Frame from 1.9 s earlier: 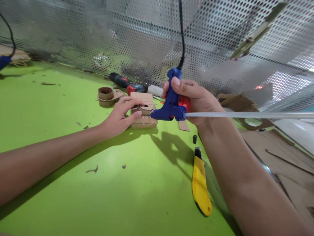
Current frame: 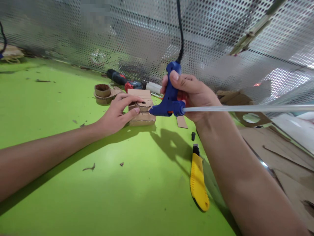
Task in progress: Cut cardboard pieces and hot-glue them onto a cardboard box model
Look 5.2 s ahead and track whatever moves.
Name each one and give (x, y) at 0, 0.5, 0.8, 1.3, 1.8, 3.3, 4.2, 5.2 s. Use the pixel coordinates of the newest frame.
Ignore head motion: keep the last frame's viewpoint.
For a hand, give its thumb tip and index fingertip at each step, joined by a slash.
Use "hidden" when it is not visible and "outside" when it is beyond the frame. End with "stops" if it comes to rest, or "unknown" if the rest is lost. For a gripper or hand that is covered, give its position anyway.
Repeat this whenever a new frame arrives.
blue hot glue gun: (170, 100) (172, 97) (174, 96) (176, 95) (176, 95) (177, 91) (178, 91) (172, 95)
cardboard box model with round disc: (140, 109) (141, 108) (141, 109) (141, 109) (141, 109) (142, 109) (144, 107) (146, 116)
left hand: (139, 108)/(143, 102) (139, 109)/(143, 102) (140, 109)/(143, 102) (142, 109)/(146, 104) (141, 110)/(145, 104) (144, 119)/(147, 108) (140, 115)/(143, 102) (136, 121)/(141, 102)

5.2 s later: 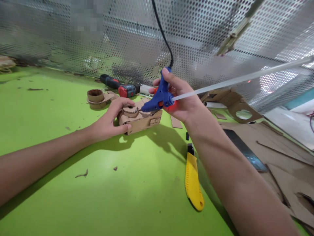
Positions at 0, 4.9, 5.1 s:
left hand: (130, 124)/(133, 104) (132, 116)/(135, 103) (133, 120)/(134, 103)

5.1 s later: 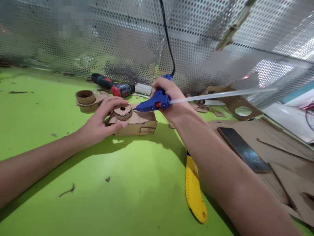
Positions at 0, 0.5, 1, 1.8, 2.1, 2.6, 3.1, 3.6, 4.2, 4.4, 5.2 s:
cardboard box model with round disc: (133, 121) (131, 121) (133, 122) (132, 123) (132, 123) (132, 123) (133, 124) (133, 126) stops
left hand: (127, 123)/(127, 104) (119, 114)/(126, 102) (124, 115)/(121, 100) (119, 108)/(123, 100) (123, 112)/(124, 101) (123, 112)/(124, 102) (124, 112)/(125, 103) (125, 116)/(124, 101) (125, 116)/(125, 103) stops

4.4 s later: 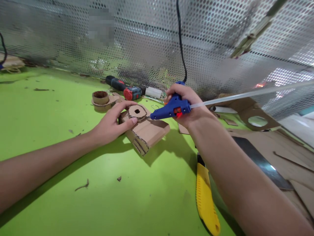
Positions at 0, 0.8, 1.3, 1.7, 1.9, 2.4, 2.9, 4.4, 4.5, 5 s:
cardboard box model with round disc: (145, 129) (144, 130) (134, 133) stops
left hand: (138, 119)/(137, 105) (136, 118)/(138, 106) (132, 116)/(137, 108) (140, 119)/(137, 110) stops

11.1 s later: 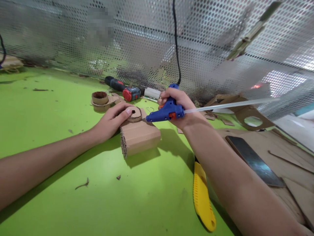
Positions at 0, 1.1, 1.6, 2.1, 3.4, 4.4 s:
left hand: (135, 109)/(136, 111) (134, 109)/(136, 110) (134, 109)/(136, 110) (134, 109)/(136, 110) (137, 114)/(138, 110) (137, 119)/(137, 111)

